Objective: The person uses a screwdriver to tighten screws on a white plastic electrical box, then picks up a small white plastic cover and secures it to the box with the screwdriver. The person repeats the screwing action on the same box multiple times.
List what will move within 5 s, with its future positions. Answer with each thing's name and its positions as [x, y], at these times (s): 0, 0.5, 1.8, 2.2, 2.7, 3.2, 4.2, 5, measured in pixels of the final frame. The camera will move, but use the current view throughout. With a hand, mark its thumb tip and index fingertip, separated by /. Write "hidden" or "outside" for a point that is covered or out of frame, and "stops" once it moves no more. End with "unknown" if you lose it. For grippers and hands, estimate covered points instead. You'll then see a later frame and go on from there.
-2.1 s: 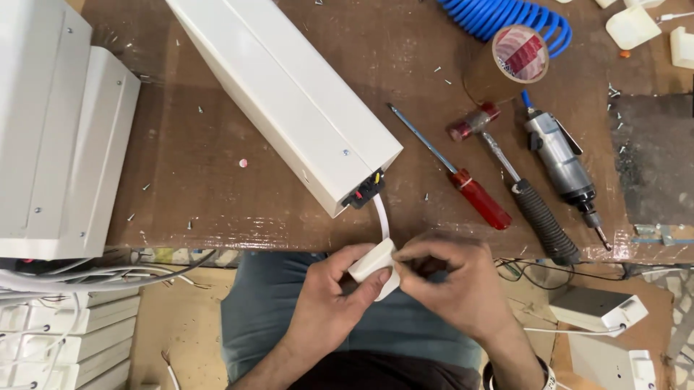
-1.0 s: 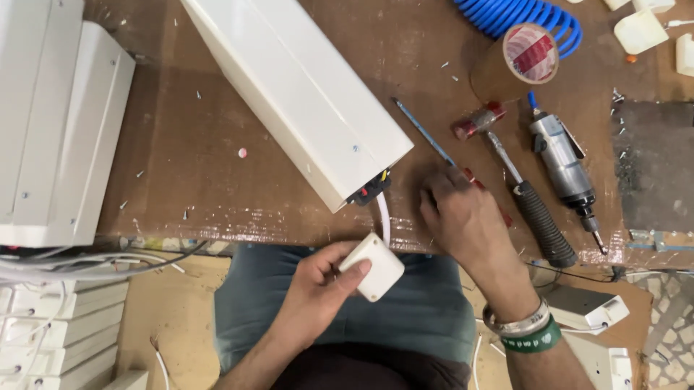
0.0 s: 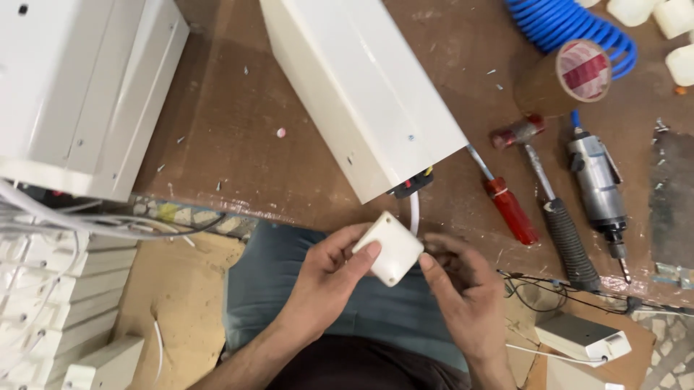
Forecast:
small white plastic cover: [389, 249] [385, 265] [390, 221] [427, 211] [423, 213] [424, 208] [419, 184] [404, 178]
red-handled screwdriver: [493, 183] [493, 183] [487, 300] [512, 307] [515, 302] [516, 305] [510, 279] [503, 282]
left hand: [371, 249]/[383, 230] [376, 248]/[390, 235] [395, 238]/[393, 208] [420, 234]/[424, 201] [426, 236]/[427, 213] [413, 233]/[423, 224] [411, 200]/[399, 184] [398, 194]/[399, 188]
right hand: [424, 261]/[428, 244] [437, 247]/[448, 227] [500, 330]/[509, 298] [521, 332]/[533, 306] [526, 329]/[538, 307] [525, 327]/[543, 301] [519, 311]/[546, 284] [515, 311]/[530, 285]

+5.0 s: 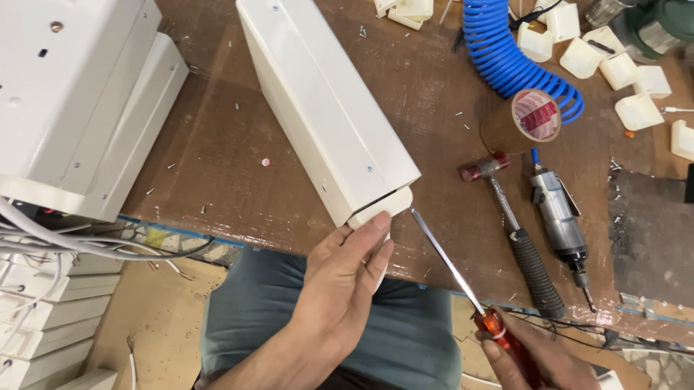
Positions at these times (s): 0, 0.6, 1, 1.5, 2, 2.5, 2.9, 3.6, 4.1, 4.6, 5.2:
small white plastic cover: [384, 207] [389, 208] [391, 212] [389, 211] [393, 211] [392, 209] [392, 209] [392, 209] [392, 209] [400, 209] [392, 210]
red-handled screwdriver: [479, 310] [489, 313] [490, 317] [482, 321] [486, 314] [482, 320] [454, 346] [451, 345] [445, 348] [454, 339] [451, 322]
left hand: [376, 221]/[379, 216] [369, 226]/[379, 224] [371, 229]/[383, 225] [371, 230]/[383, 221] [375, 228]/[387, 223] [357, 246]/[376, 225] [368, 249]/[387, 232] [360, 239]/[378, 230] [366, 242]/[385, 232] [371, 225]/[392, 224] [376, 226]/[387, 227]
right hand: [491, 339]/[505, 313] [506, 337]/[508, 327] [518, 333]/[513, 333] [506, 335]/[502, 337] [500, 343]/[509, 327] [500, 340]/[497, 337] [474, 371]/[475, 364] [461, 371]/[481, 342] [459, 365]/[463, 359] [464, 358]/[471, 351] [461, 345]/[477, 331]

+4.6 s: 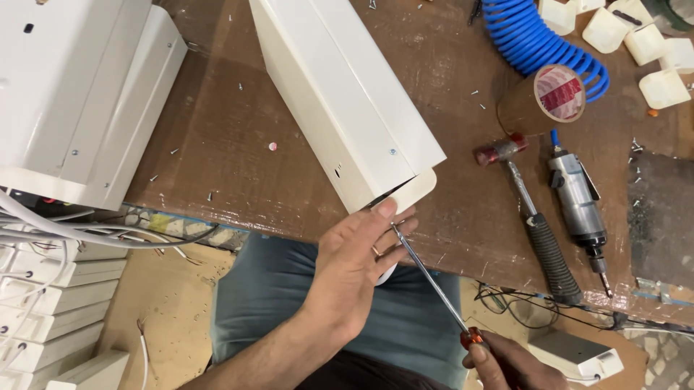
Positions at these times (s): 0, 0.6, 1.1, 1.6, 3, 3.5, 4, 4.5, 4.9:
small white plastic cover: [410, 192] [395, 192] [383, 193] [396, 184] stops
red-handled screwdriver: [461, 323] [458, 306] [462, 306] [442, 319] [420, 318] [406, 321] [401, 318] [395, 318] [403, 318]
left hand: [380, 209]/[401, 208] [386, 210]/[396, 210] [382, 209]/[391, 208] [391, 240]/[407, 246] outside outside outside outside outside
right hand: [472, 341]/[478, 334] [468, 328]/[484, 314] [475, 326]/[478, 319] [444, 353]/[466, 326] [423, 345]/[451, 332] [421, 345]/[429, 338] [413, 356]/[425, 339] [415, 348]/[415, 339] [405, 341]/[415, 329]

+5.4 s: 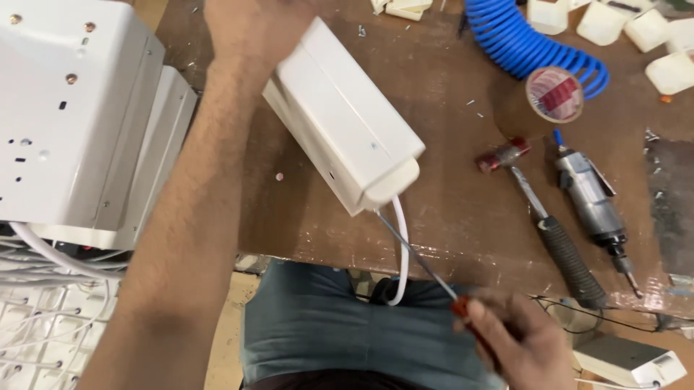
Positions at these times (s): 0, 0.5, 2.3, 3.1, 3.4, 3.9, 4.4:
white rectangular electrical box: [334, 106] [331, 86] hidden [334, 91] stops
red-handled screwdriver: [450, 292] [461, 267] [458, 277] [450, 276] [449, 277] [505, 257] [505, 259]
left hand: outside/[293, 1] outside/[273, 14] unknown
right hand: [477, 311]/[478, 305] [485, 282]/[479, 284] [472, 305]/[469, 285] [464, 300]/[469, 283] [471, 295]/[463, 294] [507, 289]/[525, 271] [506, 286]/[533, 261]

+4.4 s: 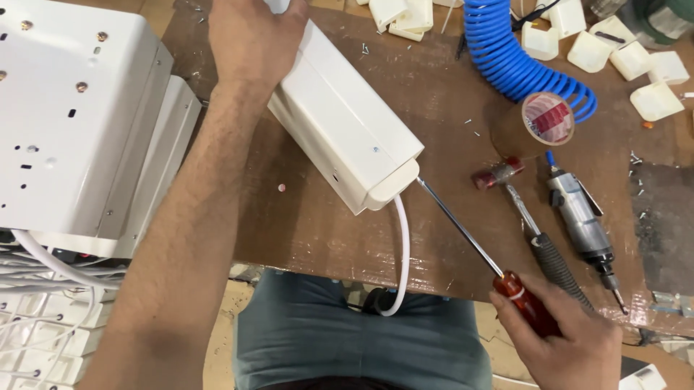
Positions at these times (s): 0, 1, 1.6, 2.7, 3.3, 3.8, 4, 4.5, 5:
red-handled screwdriver: [498, 271] [496, 272] [500, 267] [492, 272] [490, 273] [485, 277] [491, 273] [487, 274] [493, 277]
left hand: [304, 1]/[271, 6] [294, 1]/outside [294, 4]/outside [299, 7]/outside [294, 8]/outside stops
right hand: [500, 298]/[524, 273] [516, 293]/[516, 283] [512, 290]/[527, 271] [506, 297]/[519, 280] [501, 297]/[516, 276] [501, 297]/[491, 295] [501, 297]/[513, 277] [495, 308]/[501, 284] [515, 288]/[508, 294]

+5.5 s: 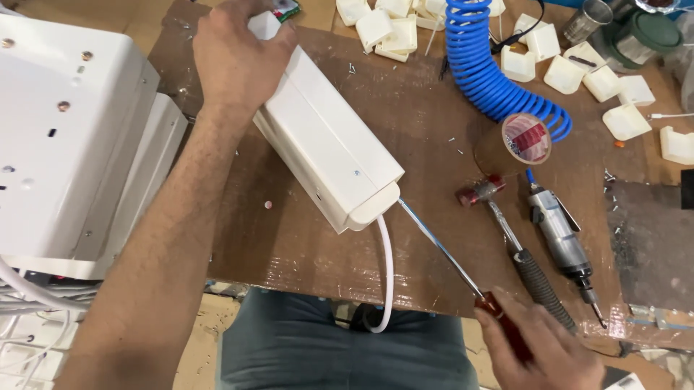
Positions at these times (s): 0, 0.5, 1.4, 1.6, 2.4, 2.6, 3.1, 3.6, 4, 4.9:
left hand: [287, 31]/[269, 7] [285, 29]/[265, 8] [281, 37]/[267, 8] [284, 34]/[267, 8] [294, 27]/[260, 19] [291, 28]/[258, 11] [292, 29]/[261, 17] [282, 28]/[262, 11] [285, 33]/[268, 8] [281, 30]/[259, 10]
right hand: [483, 310]/[502, 289] [487, 315]/[491, 296] [489, 312]/[501, 295] [487, 311]/[507, 295] [504, 298]/[502, 300] [512, 286]/[493, 309] [492, 307]/[497, 291] [491, 311]/[509, 288] [507, 292]/[499, 311] [505, 301]/[498, 292]

